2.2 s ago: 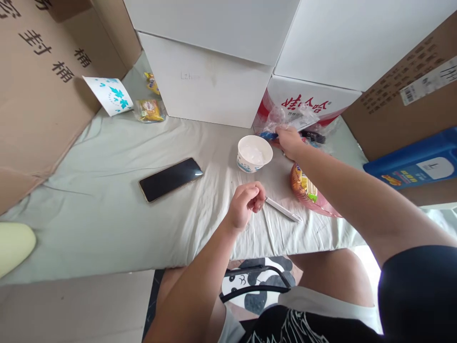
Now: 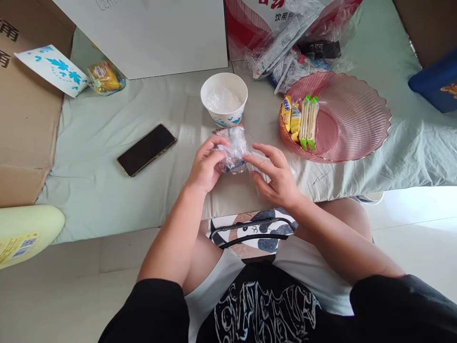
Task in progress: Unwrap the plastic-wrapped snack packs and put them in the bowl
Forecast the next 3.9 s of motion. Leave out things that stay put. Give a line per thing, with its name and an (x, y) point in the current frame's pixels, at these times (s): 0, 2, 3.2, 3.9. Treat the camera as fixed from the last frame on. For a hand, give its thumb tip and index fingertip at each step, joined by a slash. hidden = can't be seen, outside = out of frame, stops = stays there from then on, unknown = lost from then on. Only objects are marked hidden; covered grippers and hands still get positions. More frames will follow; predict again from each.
blue and orange snack packs: (232, 156) (239, 163) (253, 158) (259, 160)
clear plastic wrap: (233, 151) (233, 158) (229, 158) (189, 137)
left hand: (228, 148)/(224, 148) (222, 151)/(207, 132) (226, 149)/(219, 163) (150, 139)/(185, 141)
right hand: (255, 170)/(240, 159) (262, 168)/(252, 155) (240, 173)/(243, 152) (261, 165)/(250, 154)

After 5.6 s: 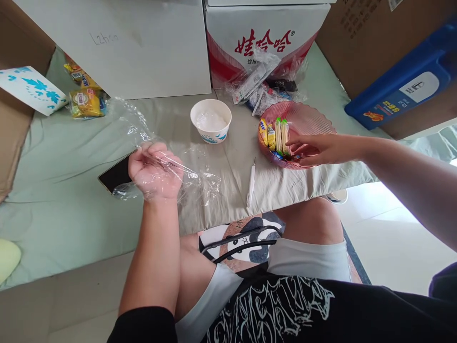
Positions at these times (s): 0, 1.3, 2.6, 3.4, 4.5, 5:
clear plastic wrap: (164, 167) (240, 147) (224, 213) (238, 190) (232, 191) (231, 185)
left hand: (145, 143)/(149, 159) (178, 155)/(176, 157) (177, 161)/(177, 171) (194, 147)/(215, 152) (221, 173)/(212, 174) (227, 175)/(223, 170)

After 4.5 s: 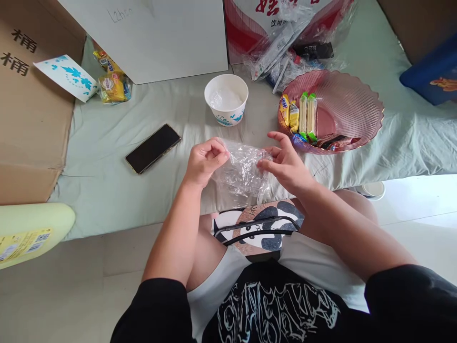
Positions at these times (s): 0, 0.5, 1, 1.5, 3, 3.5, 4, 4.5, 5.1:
clear plastic wrap: (241, 171) (241, 165) (244, 162) (249, 164) (261, 129) (223, 103) (222, 97) stops
white snack packs: (279, 45) (279, 45) (279, 45) (279, 45) (279, 45) (279, 45) (272, 55) (284, 30) (239, 152)
clear plastic wrap: (282, 39) (282, 39) (282, 39) (282, 39) (282, 39) (282, 39) (275, 48) (290, 14) (239, 142)
left hand: (232, 154)/(223, 155) (239, 156)/(235, 152) (236, 164)/(236, 153) (228, 156)/(227, 154) (231, 141)/(229, 147) (228, 137)/(227, 147) (228, 136)/(226, 148) (231, 136)/(228, 149) (242, 149)/(246, 139)
right hand: (257, 162)/(266, 139) (256, 160)/(255, 153) (255, 158)/(259, 159) (271, 152)/(272, 154) (255, 135)/(268, 136) (216, 112)/(220, 113) (276, 56)/(274, 45) (286, 26)/(282, 18) (244, 155)/(242, 141)

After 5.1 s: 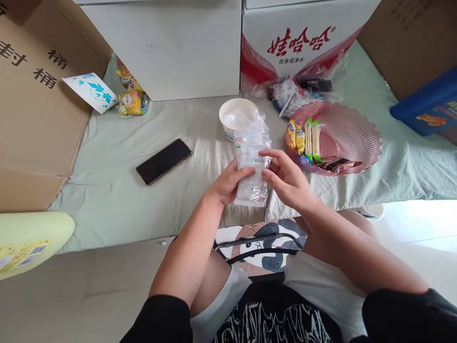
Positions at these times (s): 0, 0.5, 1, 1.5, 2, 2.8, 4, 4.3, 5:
white snack packs: (251, 170) (247, 162) (243, 161) (253, 166) (252, 164) (261, 165) (256, 156) (250, 152) (233, 148)
clear plastic wrap: (252, 160) (245, 152) (241, 152) (252, 160) (252, 157) (266, 152) (256, 156) (251, 153) (236, 149)
white craft knife: (271, 203) (271, 203) (271, 203) (271, 203) (271, 203) (271, 203) hidden hidden (273, 182)
left hand: (258, 168)/(259, 158) (256, 159)/(258, 159) (249, 157)/(256, 164) (261, 164)/(266, 165) (264, 169)/(262, 162) (267, 194)/(269, 173) (262, 175)/(255, 156) (258, 172)/(250, 165) (243, 152)/(216, 136)
right hand: (260, 174)/(257, 160) (268, 182)/(263, 168) (267, 187)/(254, 172) (265, 187)/(250, 179) (258, 190)/(251, 192) (282, 170)/(280, 150) (256, 194)/(245, 171) (261, 183)/(248, 172) (273, 195)/(268, 194)

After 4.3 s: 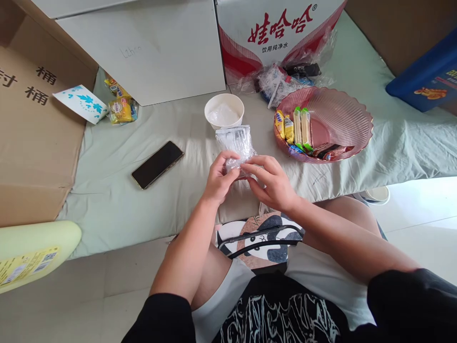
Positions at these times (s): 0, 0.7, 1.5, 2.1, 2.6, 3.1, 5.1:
white snack packs: (235, 148) (218, 146) (236, 155) (192, 144) (215, 157) (246, 167) (317, 123)
clear plastic wrap: (236, 149) (221, 146) (238, 155) (195, 143) (218, 160) (248, 166) (191, 168)
white craft knife: hidden (262, 176) (262, 154) (254, 173) (256, 161) hidden (256, 161)
left hand: (244, 167)/(237, 161) (227, 149)/(202, 135) (244, 161)/(241, 155) (199, 145)/(199, 133) (205, 146)/(223, 147) (234, 153)/(237, 165) (161, 137)/(177, 170)
right hand: (250, 177)/(235, 168) (265, 188)/(260, 188) (259, 166)/(259, 173) (253, 180)/(261, 187) (264, 171)/(256, 157) (253, 164)/(250, 158) (318, 115)/(324, 112)

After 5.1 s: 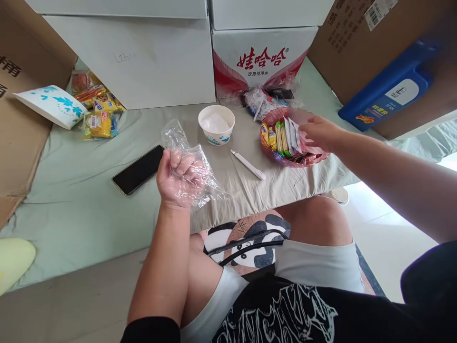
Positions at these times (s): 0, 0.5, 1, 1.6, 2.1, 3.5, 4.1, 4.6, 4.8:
clear plastic wrap: (189, 170) (200, 174) (235, 170) (235, 190) (231, 194) stops
black smartphone: (141, 170) (141, 170) (147, 170) (147, 170) (150, 167) (154, 164) stops
left hand: (163, 139)/(175, 171) (169, 162)/(193, 189) (171, 163)/(159, 158) (159, 177)/(135, 161) (158, 178)/(133, 160) (160, 175)/(148, 161) (161, 175)/(147, 157) (160, 175)/(149, 158) (158, 170)/(140, 154)
right hand: (294, 129)/(298, 128) (247, 173)/(242, 169) (244, 177)/(249, 179) (238, 187)/(243, 190) stops

